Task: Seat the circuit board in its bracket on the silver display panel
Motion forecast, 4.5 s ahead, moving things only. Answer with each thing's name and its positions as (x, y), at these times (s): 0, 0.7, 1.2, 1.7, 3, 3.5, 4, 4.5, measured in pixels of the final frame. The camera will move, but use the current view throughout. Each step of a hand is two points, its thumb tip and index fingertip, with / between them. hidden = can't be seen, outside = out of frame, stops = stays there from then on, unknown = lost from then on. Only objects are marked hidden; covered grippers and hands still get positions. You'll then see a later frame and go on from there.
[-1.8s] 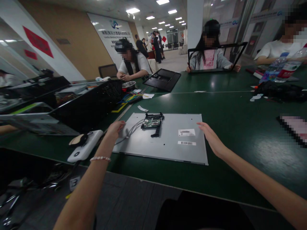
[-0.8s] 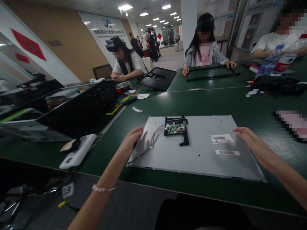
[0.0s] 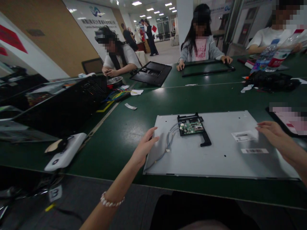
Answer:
green circuit board in black bracket: (191, 126) (191, 126) (191, 126) (196, 124) (205, 128) stops
left hand: (159, 138)/(159, 128) (164, 139)/(161, 127) (168, 139)/(162, 125) (189, 137)/(188, 112) (195, 145)/(197, 119) (196, 147)/(198, 119) (197, 148)/(198, 118) (193, 144)/(194, 117)
right hand: (256, 128)/(258, 126) (258, 130)/(262, 125) (251, 131)/(258, 119) (208, 135)/(202, 109) (214, 139)/(210, 115) (215, 140)/(212, 115) (218, 143)/(213, 115) (214, 143)/(211, 117)

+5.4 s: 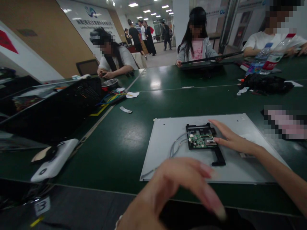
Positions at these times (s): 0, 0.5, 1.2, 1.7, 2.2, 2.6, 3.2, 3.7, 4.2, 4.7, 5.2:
small white tape piece: hidden hidden hidden hidden hidden hidden hidden hidden (135, 109) (174, 115) (184, 119)
right hand: (214, 140)/(209, 121) (215, 138)/(209, 122) (213, 145)/(208, 123) (208, 145)/(204, 122) (209, 145)/(205, 121) (210, 147)/(206, 123) (217, 134)/(211, 120) (216, 135)/(210, 121) stops

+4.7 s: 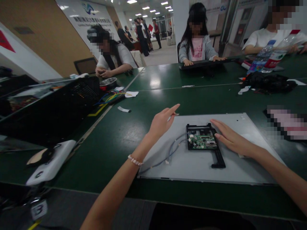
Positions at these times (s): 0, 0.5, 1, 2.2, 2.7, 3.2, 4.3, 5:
long white tape strip: (124, 110) (124, 110) (124, 110) (123, 111) (137, 123) (167, 149) (174, 149) (176, 148)
small white tape piece: (175, 115) (185, 120) (194, 124) stops
left hand: (174, 116)/(179, 109) (192, 126)/(194, 127) (192, 126)/(195, 126) (136, 114)/(133, 112) (138, 108)/(141, 107) (176, 157)/(181, 153) (180, 163)/(186, 153) (175, 158)/(178, 151)
right hand: (216, 136)/(210, 121) (216, 137)/(209, 122) (215, 138)/(209, 122) (215, 139)/(210, 123) (216, 137)/(210, 122) (210, 145)/(203, 129) (207, 153)/(195, 139) (192, 181)/(181, 162)

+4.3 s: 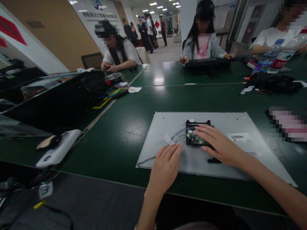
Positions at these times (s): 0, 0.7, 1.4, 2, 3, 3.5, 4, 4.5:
silver display panel: (207, 144) (207, 144) (207, 144) (207, 144) (207, 144) (208, 143) (204, 141) (189, 139)
long white tape strip: (170, 141) (172, 140) (173, 141) (174, 143) (102, 133) stops
left hand: (176, 156)/(183, 147) (172, 151)/(175, 145) (174, 150)/(174, 143) (174, 151)/(173, 143) (169, 149)/(167, 139) (163, 168)/(157, 154) (159, 164)/(154, 151) (150, 159)/(142, 147)
right hand: (203, 148)/(192, 134) (186, 173)/(178, 155) (188, 174)/(179, 159) (212, 135)/(206, 124) unknown

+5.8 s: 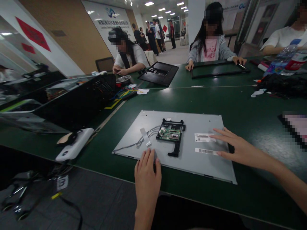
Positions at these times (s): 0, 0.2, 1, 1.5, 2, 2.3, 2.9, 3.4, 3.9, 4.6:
silver display panel: (179, 141) (171, 139) (151, 134) (144, 131) stops
green circuit board in black bracket: (170, 132) (170, 132) (170, 132) (170, 132) (170, 132) (140, 125) (140, 122) (136, 115) stops
left hand: (157, 160)/(156, 150) (154, 156)/(151, 148) (137, 147)/(132, 142) (131, 144)/(126, 139) (130, 142)/(127, 137) (144, 141)/(139, 135) (143, 135)/(141, 133) (143, 123)/(140, 123) (142, 124)/(139, 125) (118, 105)/(118, 104)
right hand: (218, 154)/(210, 137) (211, 150)/(204, 138) (183, 148)/(180, 135) (172, 148)/(169, 134) (172, 146)/(169, 134) stops

